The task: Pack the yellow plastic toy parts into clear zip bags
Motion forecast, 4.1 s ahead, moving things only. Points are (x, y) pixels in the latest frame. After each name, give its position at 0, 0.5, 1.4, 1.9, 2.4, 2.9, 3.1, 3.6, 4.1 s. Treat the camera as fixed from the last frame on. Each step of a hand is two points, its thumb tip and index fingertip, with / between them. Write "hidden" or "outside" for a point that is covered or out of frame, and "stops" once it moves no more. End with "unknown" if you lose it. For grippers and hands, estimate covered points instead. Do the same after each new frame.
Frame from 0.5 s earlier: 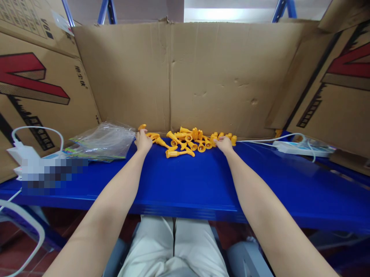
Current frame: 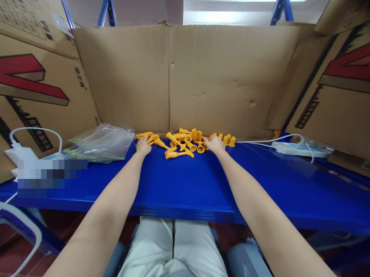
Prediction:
yellow T-handle corkscrew: hidden hidden (200, 143) (182, 126) (172, 130) (171, 134) (172, 136) (172, 138) (155, 131)
yellow plastic sleeve: hidden hidden (209, 141) (195, 132) (187, 135) (188, 137) (189, 137) (189, 138) (208, 130)
right hand: (205, 139)/(209, 141) (201, 143)/(203, 144) (207, 142)/(208, 141) (196, 135)/(194, 126) (189, 138)/(185, 129) (186, 138)/(184, 135) (187, 139)/(185, 133) (187, 140)/(186, 137) (206, 130)/(206, 128)

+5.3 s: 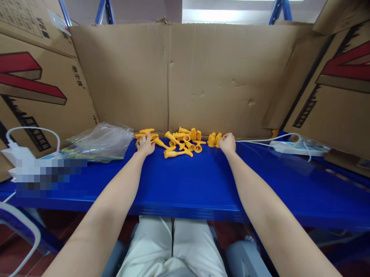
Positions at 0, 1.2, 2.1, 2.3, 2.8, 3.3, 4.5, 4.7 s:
yellow T-handle corkscrew: hidden hidden (171, 131) (170, 135) (171, 138) stops
left hand: (155, 143)/(150, 133) (165, 137)/(165, 129) (171, 136)/(172, 125) (170, 138)/(173, 131) (173, 142)/(173, 136) (173, 143)/(174, 137) (172, 143)/(172, 139) (173, 143)/(173, 140)

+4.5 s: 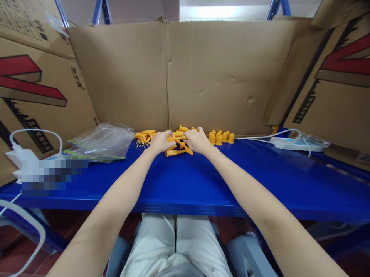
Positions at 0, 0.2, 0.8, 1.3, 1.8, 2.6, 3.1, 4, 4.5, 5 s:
yellow T-handle corkscrew: (172, 138) (172, 138) (172, 138) (151, 130) (147, 133) (149, 131) (149, 131) hidden hidden hidden
yellow plastic sleeve: (188, 136) (189, 135) (199, 127) (230, 132) (227, 139) stops
yellow T-handle corkscrew: (187, 151) (187, 151) (187, 151) (187, 151) (187, 151) (187, 151) (184, 153) (180, 145) (175, 138) (173, 137)
yellow plastic sleeve: (171, 153) (171, 153) (171, 153) (171, 153) (171, 153) (171, 153) (170, 154) (193, 155) (186, 136) (186, 135)
left hand: (173, 142)/(172, 138) (174, 142)/(173, 139) (173, 142)/(172, 141) (155, 134)/(154, 130) (160, 144)/(152, 132) (154, 142)/(152, 133) (155, 142)/(151, 133) (157, 139)/(156, 132) (176, 141)/(180, 129) (174, 140)/(175, 133)
right hand: (186, 139)/(184, 137) (189, 136)/(185, 135) (199, 128)/(197, 125) (226, 132)/(229, 131) (226, 141)/(228, 138) (195, 134)/(194, 134) (169, 151)/(170, 156) (185, 150)/(184, 147) (186, 139)/(183, 139) (186, 137)/(186, 135)

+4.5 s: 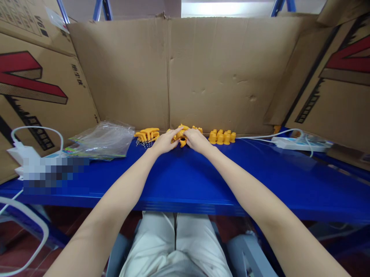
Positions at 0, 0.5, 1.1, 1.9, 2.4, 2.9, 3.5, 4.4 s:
yellow T-handle corkscrew: (176, 136) (174, 135) (164, 128) (141, 129) (142, 132) (147, 129) hidden hidden
yellow plastic sleeve: (187, 135) (187, 134) (201, 126) (236, 138) stops
yellow T-handle corkscrew: hidden hidden hidden (171, 147) (171, 147) (171, 147) (170, 148) (189, 139)
left hand: (177, 140)/(181, 128) (175, 138)/(176, 132) (164, 132)/(162, 128) (153, 135)/(148, 128) (152, 138)/(149, 132) (152, 140)/(151, 130) (153, 138)/(149, 130) (156, 136)/(154, 130)
right hand: (187, 138)/(183, 138) (187, 136)/(187, 134) (199, 126)/(200, 125) (235, 137)/(236, 136) (240, 141)/(239, 137) (219, 129)/(217, 125) (166, 147)/(167, 150) (188, 135)/(187, 129)

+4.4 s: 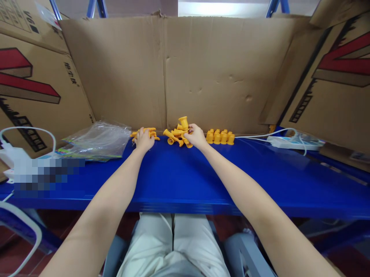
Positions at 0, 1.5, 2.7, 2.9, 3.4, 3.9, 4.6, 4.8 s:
yellow T-handle corkscrew: (186, 138) (169, 136) (166, 133) (158, 130) (138, 128) (140, 133) hidden hidden
yellow plastic sleeve: (183, 123) (184, 135) (181, 137) (184, 136) (186, 138) (186, 138) (211, 140) (212, 142)
left hand: (153, 135)/(151, 130) (170, 139)/(170, 133) (164, 137)/(169, 134) (157, 133)/(162, 130) (148, 135)/(145, 128) (151, 138)/(145, 133) (147, 138)/(146, 134) (147, 137)/(147, 132)
right hand: (185, 135)/(184, 129) (179, 135)/(182, 133) (177, 140)/(178, 138) (183, 139)/(181, 135) (185, 140)/(184, 137) (184, 141)/(184, 138) (209, 137)/(211, 137) (210, 140)/(212, 139)

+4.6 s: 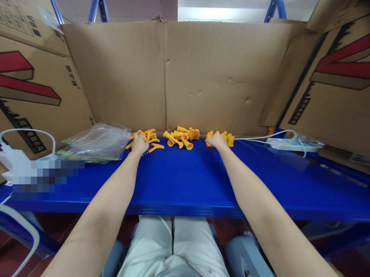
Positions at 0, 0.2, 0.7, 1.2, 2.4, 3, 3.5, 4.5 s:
yellow T-handle corkscrew: hidden hidden hidden (188, 141) (168, 133) (166, 134) (167, 138) (146, 130)
yellow plastic sleeve: hidden hidden hidden (198, 144) (179, 141) (181, 139) (184, 138) (188, 137)
left hand: (147, 140)/(147, 136) (147, 139)/(147, 134) (153, 143)/(148, 136) (153, 143)/(154, 138) (166, 135)/(170, 130) (166, 138)/(169, 132) (168, 141)/(170, 135) (150, 138)/(152, 131)
right hand: (209, 139)/(211, 139) (210, 142)/(212, 141) (197, 136)/(200, 134) (190, 146)/(192, 142) (174, 142)/(177, 145) (178, 140)/(178, 136) (182, 139)/(181, 137) (189, 138)/(186, 134)

